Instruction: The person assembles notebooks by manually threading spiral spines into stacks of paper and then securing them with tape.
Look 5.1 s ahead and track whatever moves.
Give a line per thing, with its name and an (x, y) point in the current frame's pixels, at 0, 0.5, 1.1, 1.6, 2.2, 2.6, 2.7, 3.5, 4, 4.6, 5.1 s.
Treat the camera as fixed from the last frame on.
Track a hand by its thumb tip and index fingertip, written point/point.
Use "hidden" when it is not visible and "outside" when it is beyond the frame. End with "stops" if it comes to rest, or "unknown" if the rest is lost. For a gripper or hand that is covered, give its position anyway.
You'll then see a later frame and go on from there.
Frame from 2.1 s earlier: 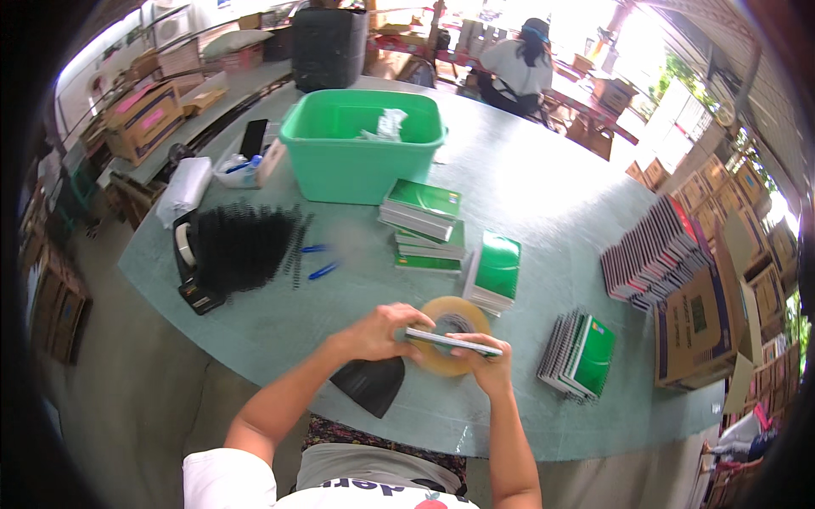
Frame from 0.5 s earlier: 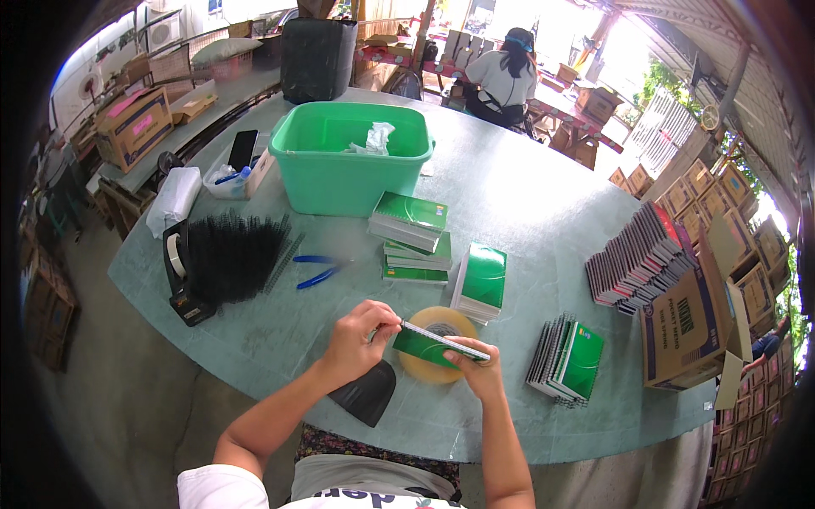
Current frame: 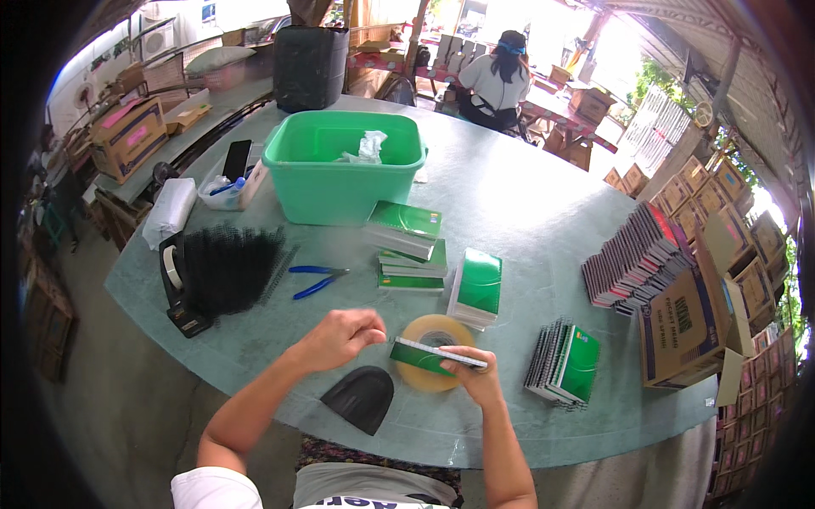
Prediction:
black rubber pad: (360, 398) (371, 403) (407, 385) (419, 385) (426, 345) (415, 427) (400, 423) (391, 419) stops
black spiral coil: (369, 336) (353, 324) (375, 341) (408, 345) (405, 338) (403, 334) (405, 327) (401, 341) (400, 341) (404, 344) (418, 353)
left hand: (384, 346)/(375, 340) (377, 388)/(383, 372) (397, 358)/(414, 348) (409, 357)/(425, 342) (427, 352)/(439, 336) (422, 405)/(428, 391) (412, 406)/(414, 390) (447, 365)/(445, 356) (445, 367)/(442, 360) (435, 366)/(432, 345) (440, 371)/(436, 352)
right hand: (441, 364)/(440, 349) (439, 360)/(439, 344) (438, 363)/(437, 347) (436, 367)/(433, 349) (439, 366)/(436, 347) (437, 366)/(439, 345) (438, 364)/(440, 344) (450, 372)/(450, 358) (451, 370)/(450, 357) (446, 366)/(449, 352) (458, 369)/(458, 356)

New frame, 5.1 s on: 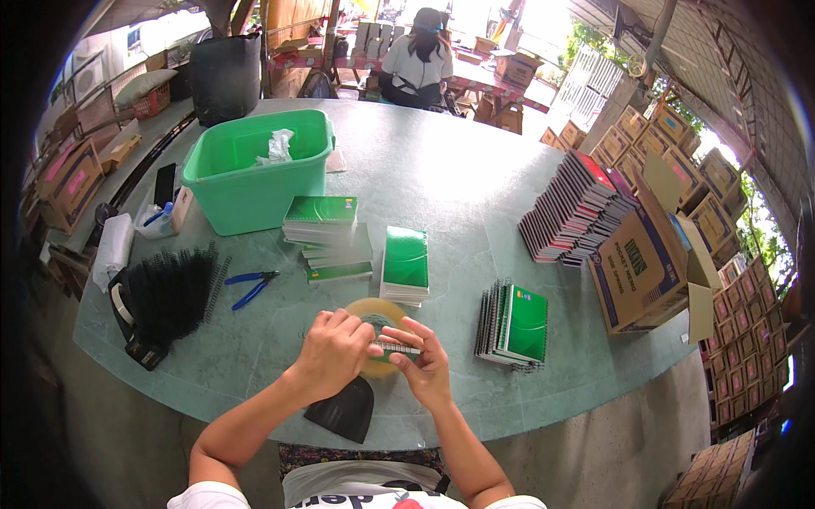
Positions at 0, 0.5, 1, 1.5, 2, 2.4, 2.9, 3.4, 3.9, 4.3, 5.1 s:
green notebook: (378, 347) (388, 349) (362, 335) (363, 345) (528, 319) (525, 317) (525, 324) stops
green notebook: (406, 258) (406, 258) (406, 258) (406, 258) (406, 258) (406, 258) (406, 258) (405, 252) (409, 243) (390, 346) (375, 353)
black spiral coil: (350, 341) (356, 340) (357, 323) (354, 336) (509, 318) stops
left hand: (377, 355)/(368, 337) (394, 358)/(386, 341) (402, 359)/(408, 342) (410, 359)/(416, 345) (396, 356)/(395, 342) (382, 362)/(382, 352) (335, 371)/(333, 363) (334, 372)/(332, 364) (375, 329)/(371, 313) (369, 351)/(379, 333) (331, 349)/(330, 329)
right hand: (395, 351)/(391, 337) (398, 356)/(395, 346) (405, 352)/(402, 346) (408, 357)/(403, 348) (517, 353)/(521, 337) (495, 347)/(494, 332) (402, 287)/(383, 273) (406, 286)/(385, 275) (429, 259)/(430, 235) (400, 347)/(410, 322) (383, 361)/(381, 347)

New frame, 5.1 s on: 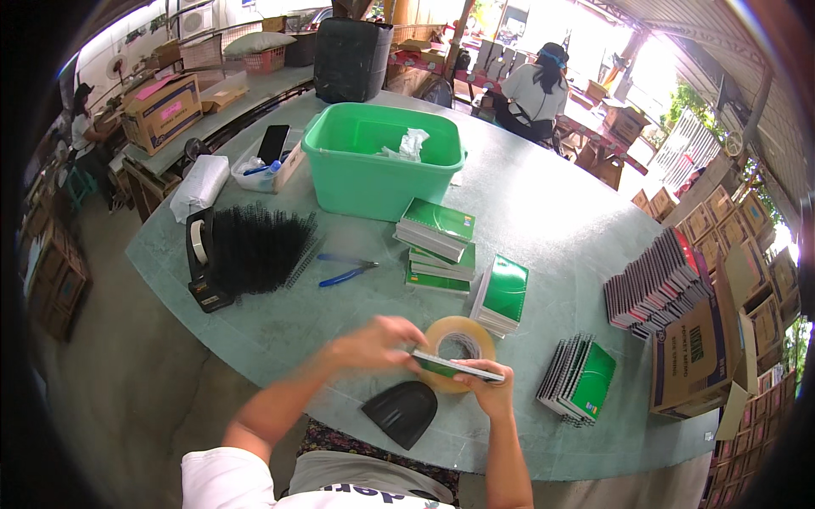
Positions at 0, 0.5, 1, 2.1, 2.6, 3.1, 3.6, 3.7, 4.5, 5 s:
green notebook: (455, 368) (458, 351) (453, 351) (454, 356) (454, 354) (453, 353) (452, 353) (460, 358) stops
black rubber pad: (402, 412) (402, 412) (402, 412) (402, 412) (406, 413) (411, 370) (416, 381) (425, 348) (444, 342) (409, 419)
black spiral coil: (304, 261) (294, 264) (393, 334) (391, 330) (395, 338) (395, 315) (406, 330) stops
left hand: (409, 352)/(413, 333) (292, 270)/(285, 264) (408, 342)/(406, 331) (415, 335)/(412, 321) (413, 384)/(415, 367) (400, 353)/(418, 337) (405, 360)/(427, 353) (412, 349)/(428, 336) (444, 349)/(456, 331) (447, 364)/(451, 355)
right hand: (455, 376)/(457, 363) (456, 362)/(458, 346) (457, 359)/(460, 342) (458, 364)/(458, 349) stops

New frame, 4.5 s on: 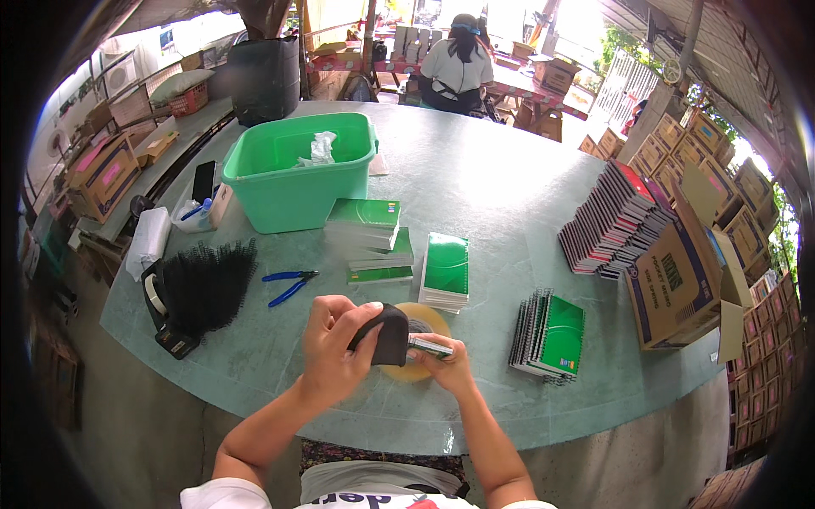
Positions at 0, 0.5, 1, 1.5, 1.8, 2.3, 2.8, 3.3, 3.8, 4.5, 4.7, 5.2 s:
green notebook: (416, 345) (412, 344) (411, 348) (410, 352) (412, 347) (413, 351) (413, 351) (415, 351) (417, 354) stops
black rubber pad: (381, 335) (379, 416) stops
black spiral coil: (351, 331) (346, 331) (354, 329) (352, 333) (359, 328) (361, 333) (370, 335) (382, 330) (387, 338) (387, 344) (392, 339) (392, 337)
left hand: (388, 342)/(392, 321) (402, 355)/(401, 346) (406, 351)/(403, 343) (403, 353)/(398, 345) (409, 352)/(407, 339) (406, 356)/(406, 341) (407, 357)/(403, 339) (408, 357)/(402, 341) (417, 361)/(413, 345) (421, 366)/(421, 349) (429, 361)/(424, 350) (430, 361)/(427, 346)
right hand: (411, 353)/(408, 337) (412, 354)/(410, 340) (419, 354)/(415, 340) (420, 355)/(415, 343) (418, 351)/(419, 341) (415, 359)/(416, 344) (420, 357)/(422, 339) (425, 356)/(423, 340) (430, 362)/(429, 345) (435, 368)/(441, 351) (433, 368)/(440, 350) (440, 363)/(441, 350)

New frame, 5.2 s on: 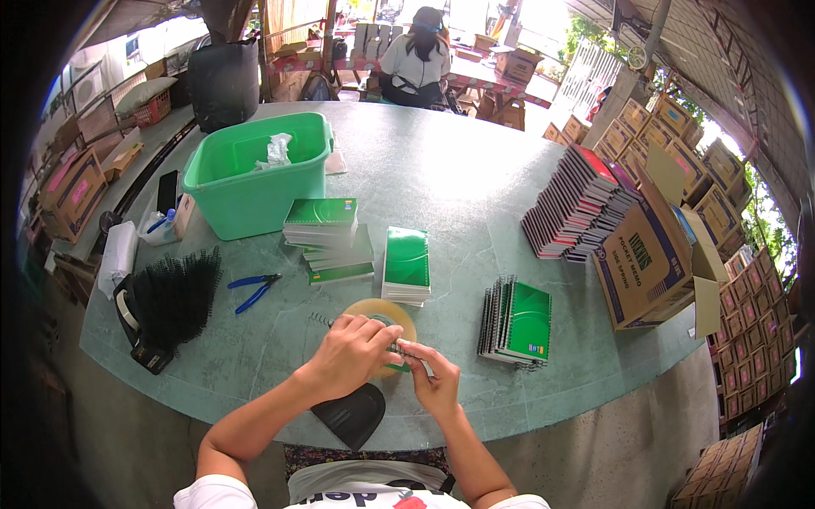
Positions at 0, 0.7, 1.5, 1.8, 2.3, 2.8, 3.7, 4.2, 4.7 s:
green notebook: (386, 354) (367, 343) (380, 359) (376, 320) (532, 320) stops
green notebook: (407, 257) (407, 257) (407, 257) (407, 257) (407, 257) (407, 257) (407, 257) (403, 257) (394, 319)
black spiral coil: (357, 335) (364, 337) (347, 350) (374, 318) (510, 314) stops
left hand: (395, 356)/(390, 341) (412, 366)/(412, 353) (401, 370)/(402, 361) (378, 359)/(379, 341) (389, 363)/(395, 343) outside (240, 464)/(254, 468) (380, 300)/(380, 296) (377, 324)/(374, 313)
right hand: (406, 357)/(406, 344) (408, 363)/(411, 354) (402, 366)/(402, 356) (430, 350)/(430, 339) (549, 323)/(558, 308) (537, 328)/(546, 306) (405, 291)/(388, 274) (414, 269)/(403, 251) (418, 334)/(435, 307)

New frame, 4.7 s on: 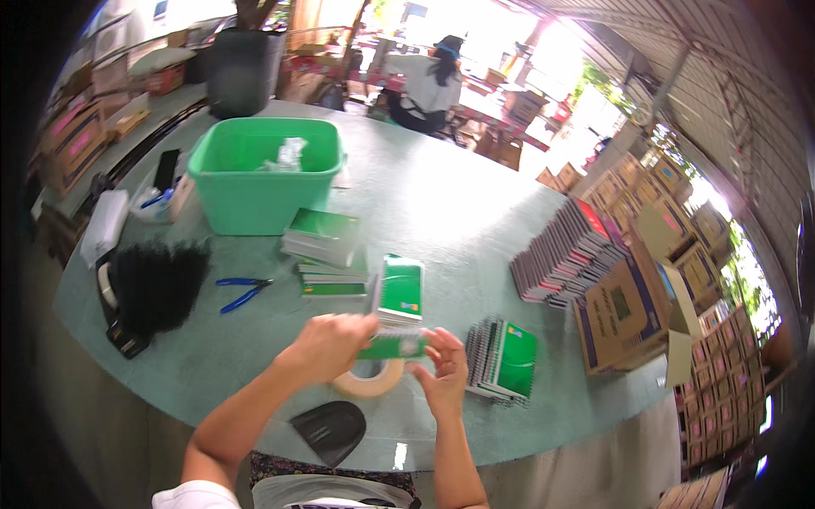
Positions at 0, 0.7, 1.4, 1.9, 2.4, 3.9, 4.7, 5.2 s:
green notebook: (386, 342) (358, 369) (352, 371) (359, 352) (349, 358) (364, 354) (364, 360) (362, 363)
black spiral coil: hidden hidden hidden hidden (212, 265) (306, 344) (297, 346) (282, 339)
left hand: (367, 346)/(365, 334) (348, 380)/(339, 365) (195, 306)/(183, 294) (191, 296)/(184, 279) (212, 289)/(204, 275) (320, 346)/(316, 340) (319, 347)/(319, 338) (330, 354)/(328, 343)
right hand: (404, 359)/(424, 335) (360, 378)/(362, 366) (361, 379)/(353, 368) (360, 363)/(359, 348) (353, 366)/(352, 353) (373, 360)/(372, 345) (368, 367)/(367, 351) (365, 367)/(363, 351)

